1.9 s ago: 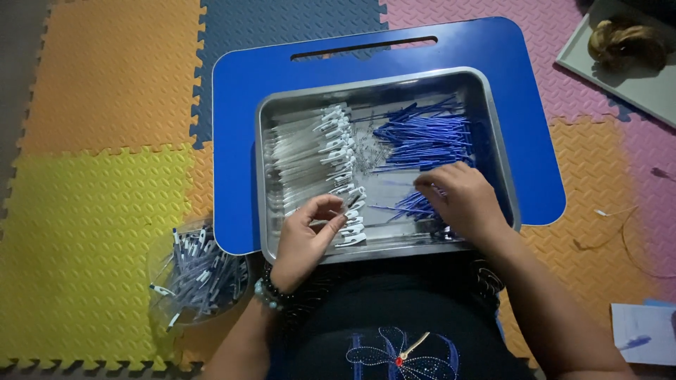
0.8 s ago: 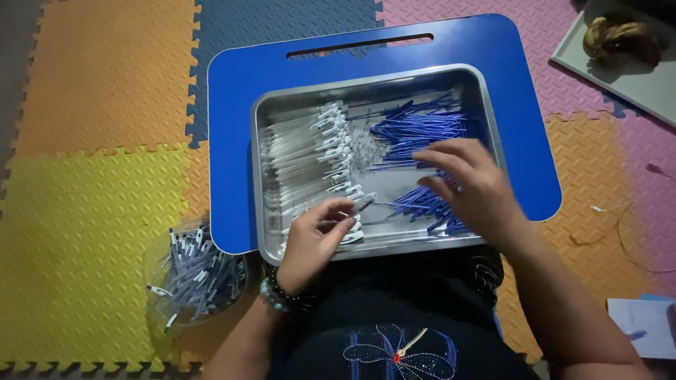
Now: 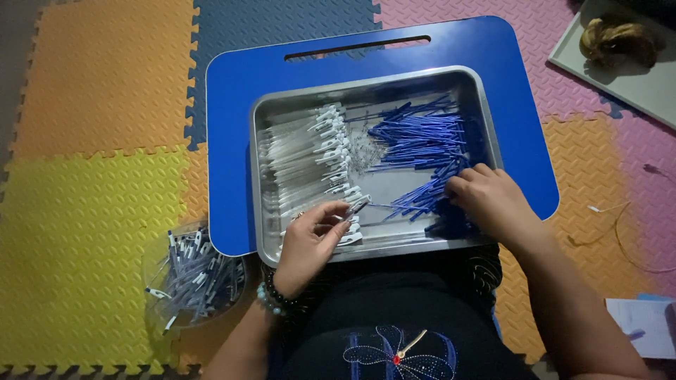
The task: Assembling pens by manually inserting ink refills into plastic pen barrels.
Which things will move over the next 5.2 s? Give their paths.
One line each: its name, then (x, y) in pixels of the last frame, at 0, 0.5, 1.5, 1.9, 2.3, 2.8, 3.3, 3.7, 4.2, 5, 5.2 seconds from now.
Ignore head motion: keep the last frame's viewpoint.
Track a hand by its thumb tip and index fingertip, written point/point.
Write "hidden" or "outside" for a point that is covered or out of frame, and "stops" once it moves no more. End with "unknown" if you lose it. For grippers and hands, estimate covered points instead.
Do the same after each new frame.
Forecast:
clear pen barrel with white clip: (354, 208) (359, 212) (361, 212) (358, 210) (361, 212) (362, 214) (359, 215) (168, 231) hidden hidden hidden
blue pen plunger: hidden (401, 191) (393, 180) (386, 191) (384, 198) hidden hidden hidden hidden hidden hidden
left hand: (350, 223)/(347, 202) (356, 225)/(354, 205) (359, 225)/(357, 206) (354, 224)/(354, 209) (354, 227)/(357, 214) (355, 229)/(356, 216) (347, 229)/(350, 215) (164, 250)/(160, 242) (303, 201)/(310, 187) (324, 213)/(319, 196) (324, 210)/(326, 197)
right hand: (451, 198)/(451, 190) (415, 199)/(409, 193) (392, 188)/(396, 169) (402, 185)/(400, 180) (395, 195)/(389, 193) (390, 200)/(388, 203) (385, 202)/(382, 200) (387, 154)/(385, 150) (379, 162)/(381, 157) (393, 170)/(392, 165) (388, 175)/(387, 171)

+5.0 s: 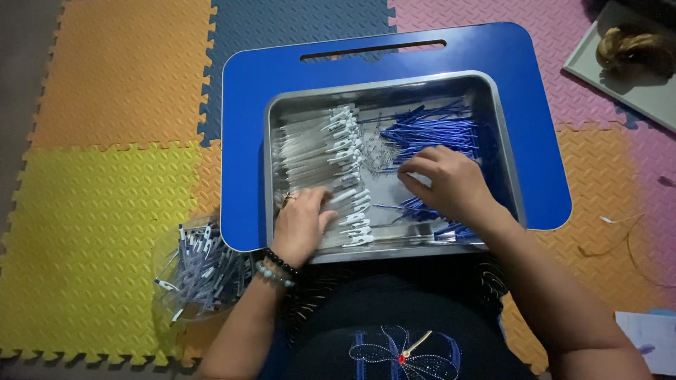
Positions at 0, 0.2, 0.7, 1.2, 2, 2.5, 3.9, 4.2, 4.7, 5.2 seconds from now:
clear pen barrel with white clip: hidden (340, 196) (346, 200) (354, 209) (357, 208) (351, 201) (353, 203) (360, 209) (350, 201) (364, 206)
left hand: (332, 214)/(328, 197) (332, 211)/(334, 199) (348, 213)/(349, 199) (355, 221)/(360, 205) (353, 217)/(361, 201) (340, 208)/(349, 198) (346, 211)/(352, 199) (357, 218)/(362, 205) (345, 209)/(351, 193) (357, 217)/(363, 202)
right hand: (402, 173)/(401, 168) (397, 179)/(397, 174) (384, 197)/(388, 192) (394, 197)/(386, 195) (400, 203)/(397, 193) (428, 193)/(428, 186) (419, 187)/(415, 180) (419, 181)/(413, 174) (456, 204)/(448, 199) (425, 200)/(419, 189)

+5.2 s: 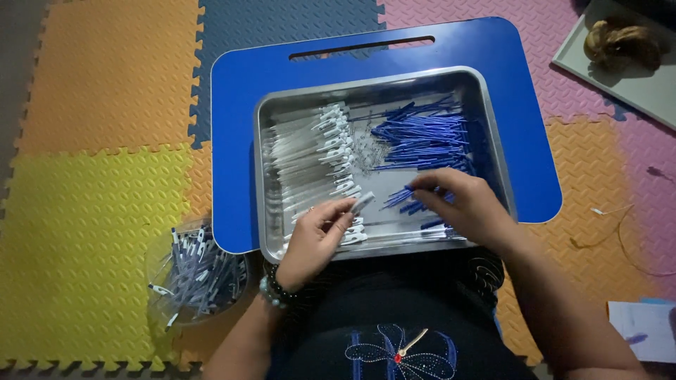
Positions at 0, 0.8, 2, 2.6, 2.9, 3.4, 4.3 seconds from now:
clear pen barrel with white clip: (358, 205) (366, 214) (366, 216) (366, 209) (368, 209) (369, 209) (171, 238)
left hand: (351, 216)/(357, 202) (356, 226)/(366, 211) (355, 225)/(362, 212) (345, 221)/(351, 216) (345, 222)/(352, 216) (346, 223)/(354, 216) (157, 260)/(154, 254)
right hand: (419, 198)/(412, 187) (394, 207)/(389, 202) (394, 208)/(390, 205) (398, 200)/(393, 200) (396, 197)/(396, 207) (397, 188)/(403, 216) (379, 167)/(377, 163)

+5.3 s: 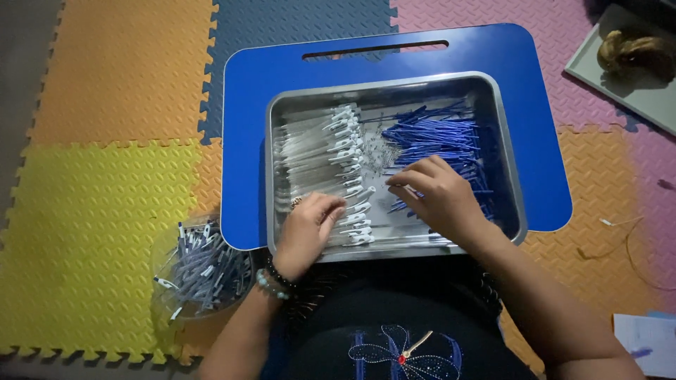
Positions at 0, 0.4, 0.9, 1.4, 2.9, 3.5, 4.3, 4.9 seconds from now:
thin blue ink refill: hidden hidden hidden (406, 177) (384, 188) hidden hidden hidden
left hand: (342, 210)/(344, 204) (349, 215)/(352, 208) (340, 208)/(348, 198) (338, 209)/(344, 191) (347, 221)/(357, 206) (349, 219)/(360, 204) (332, 211)/(339, 195) (340, 213)/(346, 196)
right hand: (396, 187)/(391, 179) (389, 192)/(381, 188) (419, 170)/(417, 163) (419, 173)/(422, 170) (403, 174)/(388, 176) (390, 197)/(382, 191) (429, 184)/(430, 185) (442, 171)/(440, 168)

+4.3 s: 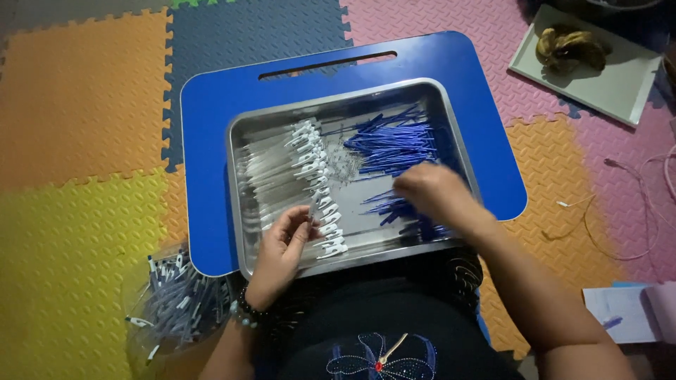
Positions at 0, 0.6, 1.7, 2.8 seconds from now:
clear pen barrel with white clip: (315, 206) (324, 209) (340, 216) (343, 223)
left hand: (306, 223)/(312, 207) (314, 225)/(319, 207) (325, 233)/(335, 218) (326, 235)/(336, 226)
right hand: (399, 188)/(399, 189) (409, 174)/(407, 171) (370, 204)/(364, 188) (369, 213)/(366, 211)

